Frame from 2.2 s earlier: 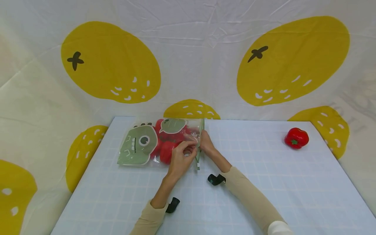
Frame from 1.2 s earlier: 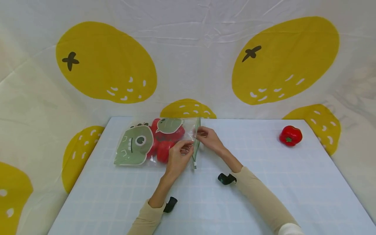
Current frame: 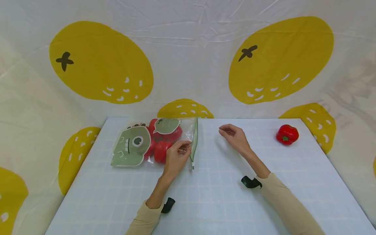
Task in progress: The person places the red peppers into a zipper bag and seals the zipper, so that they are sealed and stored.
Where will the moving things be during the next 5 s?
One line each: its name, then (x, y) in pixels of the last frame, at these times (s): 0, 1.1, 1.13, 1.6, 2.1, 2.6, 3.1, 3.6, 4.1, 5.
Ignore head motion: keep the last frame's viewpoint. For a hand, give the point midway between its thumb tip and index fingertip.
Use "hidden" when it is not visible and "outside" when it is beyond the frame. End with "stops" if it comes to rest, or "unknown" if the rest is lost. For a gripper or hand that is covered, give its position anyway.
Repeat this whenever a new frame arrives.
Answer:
red bell pepper: (287, 134) (287, 134) (287, 134) (287, 134) (286, 134) (287, 134) (288, 136) (278, 135) (266, 134) (244, 130)
right hand: (220, 130) (260, 122) (261, 122) (281, 121) (287, 125) (289, 130) (292, 132) (286, 131) (276, 129) (255, 126)

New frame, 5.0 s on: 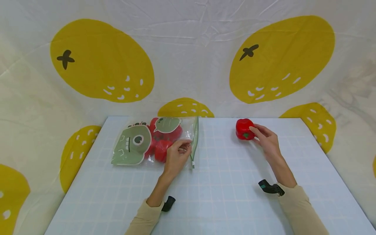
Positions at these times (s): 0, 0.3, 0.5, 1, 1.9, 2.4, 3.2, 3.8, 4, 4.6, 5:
red bell pepper: (245, 129) (238, 128) (233, 129) (222, 128) (202, 132) (194, 133) (186, 134) (183, 132) (183, 132) (180, 133) (177, 132)
right hand: (255, 125) (247, 125) (242, 125) (230, 124) (208, 128) (199, 130) (194, 135) (192, 136) (191, 136) (188, 134) (183, 132)

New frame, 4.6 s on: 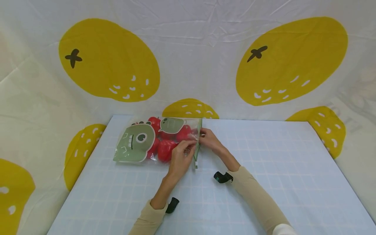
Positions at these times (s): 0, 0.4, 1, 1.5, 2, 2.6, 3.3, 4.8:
left hand: (196, 146) (196, 147) (196, 146) (197, 148) (199, 151) (194, 161) (195, 175) (197, 175)
right hand: (192, 135) (187, 133) (190, 134) (197, 136) (204, 139) (205, 149) (201, 162) (196, 172)

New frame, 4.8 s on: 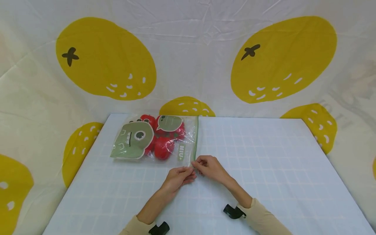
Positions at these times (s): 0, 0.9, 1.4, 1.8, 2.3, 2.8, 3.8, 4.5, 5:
right hand: (193, 168) (193, 160) (193, 154) (194, 148) (193, 143) (194, 138) (193, 127) (194, 119) (194, 115)

